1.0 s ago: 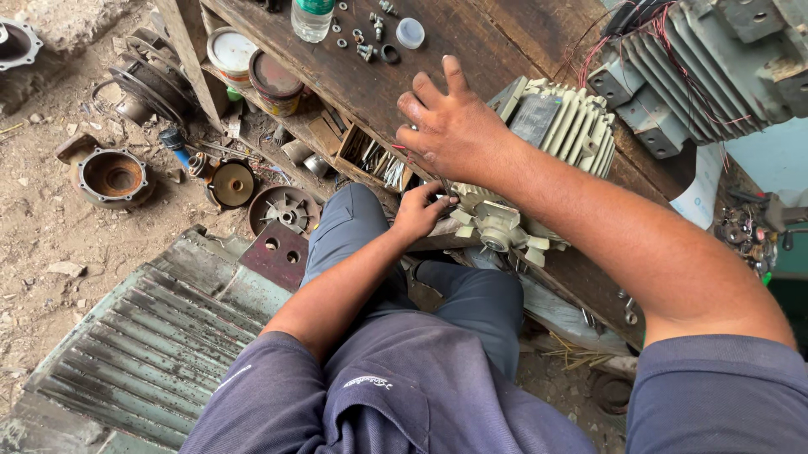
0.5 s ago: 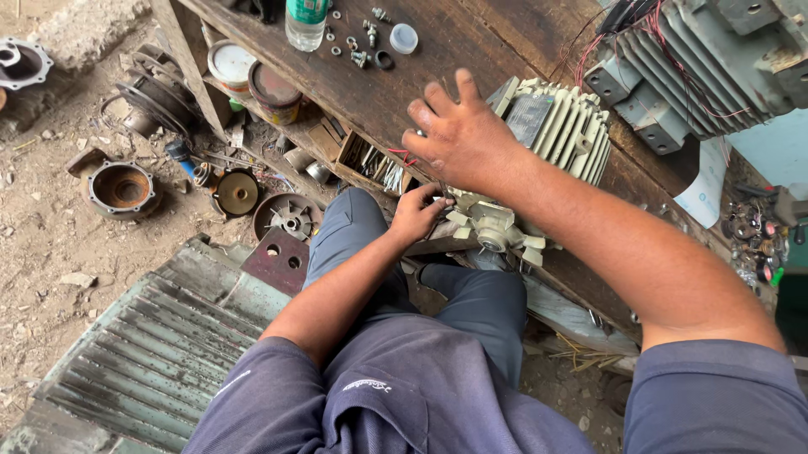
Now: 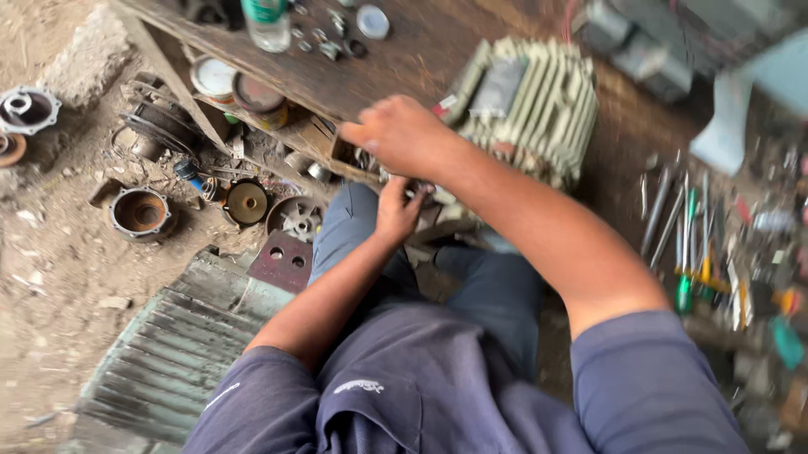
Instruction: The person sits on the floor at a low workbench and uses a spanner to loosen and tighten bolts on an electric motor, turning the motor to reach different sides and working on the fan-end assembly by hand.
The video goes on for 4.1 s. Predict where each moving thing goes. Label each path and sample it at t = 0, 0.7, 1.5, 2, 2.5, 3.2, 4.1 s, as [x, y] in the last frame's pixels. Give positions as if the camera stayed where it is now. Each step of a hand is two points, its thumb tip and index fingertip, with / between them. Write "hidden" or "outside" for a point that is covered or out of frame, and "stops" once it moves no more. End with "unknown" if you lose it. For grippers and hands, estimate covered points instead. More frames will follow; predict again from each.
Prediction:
steel spanner: [460, 213] [492, 265] [480, 245] [480, 247] [481, 256] [470, 253] [460, 237]
left hand: [429, 188]/[421, 177] [475, 235]/[473, 232] [461, 215]/[460, 217] [462, 221]/[463, 224] [455, 231]/[456, 234] [457, 234]/[460, 235] [467, 223]/[461, 217]
right hand: [373, 146]/[357, 134] [516, 295]/[516, 284] [498, 264]/[498, 255] [479, 288]/[509, 259] [467, 293]/[504, 264] [447, 289]/[488, 256] [451, 249]/[463, 236]

